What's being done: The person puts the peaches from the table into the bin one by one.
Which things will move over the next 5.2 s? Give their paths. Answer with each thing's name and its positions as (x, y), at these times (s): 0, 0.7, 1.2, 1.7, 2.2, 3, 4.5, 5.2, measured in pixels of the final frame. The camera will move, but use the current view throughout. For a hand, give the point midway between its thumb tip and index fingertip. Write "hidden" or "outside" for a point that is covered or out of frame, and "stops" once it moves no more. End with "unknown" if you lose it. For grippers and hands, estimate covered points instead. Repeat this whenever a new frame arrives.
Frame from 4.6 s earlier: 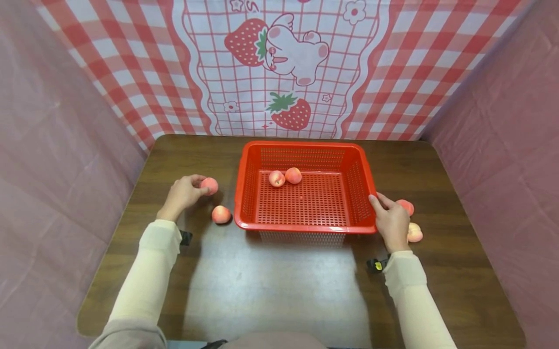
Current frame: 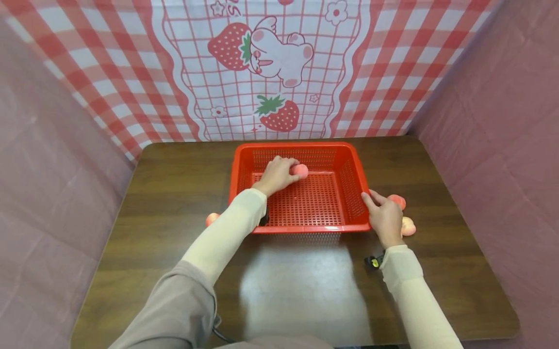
left hand: (306, 170) (307, 174) (302, 175) (299, 171) (298, 163) (292, 159) (241, 164) (227, 201)

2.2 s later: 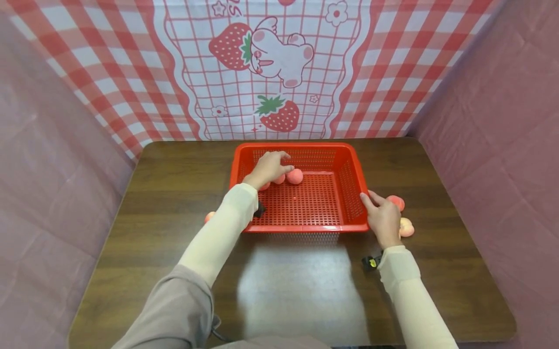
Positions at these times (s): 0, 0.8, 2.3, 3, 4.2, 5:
left hand: (297, 163) (291, 159) (240, 163) (226, 200) (222, 216) (222, 216)

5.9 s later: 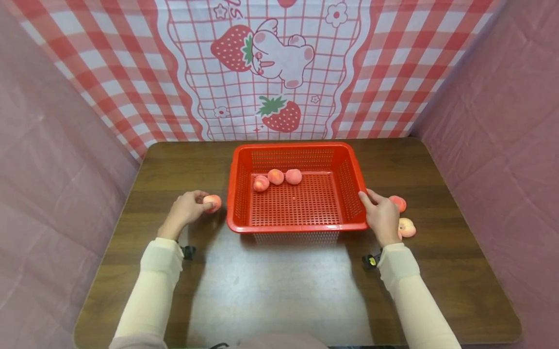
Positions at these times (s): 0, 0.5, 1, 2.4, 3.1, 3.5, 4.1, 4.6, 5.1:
red and yellow peach: (211, 204) (211, 188) (215, 169) (259, 137) (281, 150) (288, 158) (298, 169) (305, 173) (308, 179)
left hand: (217, 200) (216, 184) (220, 166) (265, 135) (287, 148) (293, 156) (304, 167) (311, 172) (314, 178)

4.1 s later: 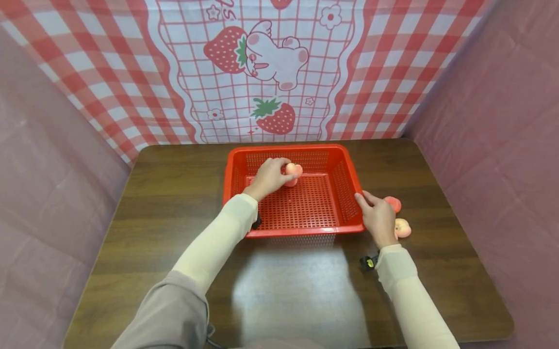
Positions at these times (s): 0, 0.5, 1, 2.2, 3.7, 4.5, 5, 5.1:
red and yellow peach: (293, 172) (301, 176) (304, 181) stops
left hand: (299, 169) (307, 175) (310, 180) (308, 178) (298, 171) (275, 161) (256, 161) (253, 162)

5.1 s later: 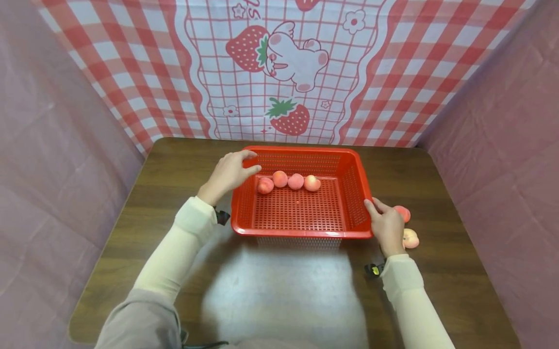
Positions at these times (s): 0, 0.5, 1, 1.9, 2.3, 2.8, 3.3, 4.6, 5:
left hand: (265, 161) (253, 165) (246, 173) stops
right hand: (373, 197) (373, 197) (374, 197) (373, 197) (373, 198) (383, 198) (404, 209) (407, 234) (404, 232)

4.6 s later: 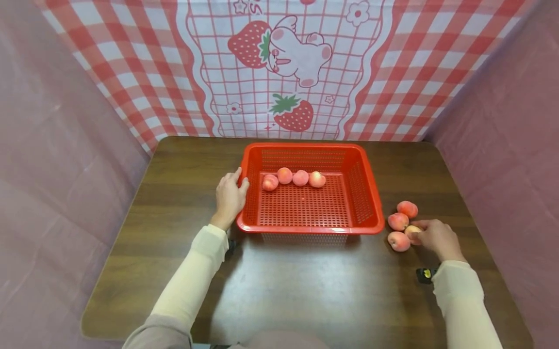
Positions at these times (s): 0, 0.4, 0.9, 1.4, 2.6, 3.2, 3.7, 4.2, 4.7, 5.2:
pale yellow peach: (414, 234) (415, 233) (414, 233) (417, 236) (422, 223) (418, 207) (414, 193) (414, 190) (408, 183) (393, 172)
right hand: (414, 229) (411, 227) (412, 228) (417, 228) (424, 214) (422, 199) (418, 187) (417, 183) (411, 176) (396, 167)

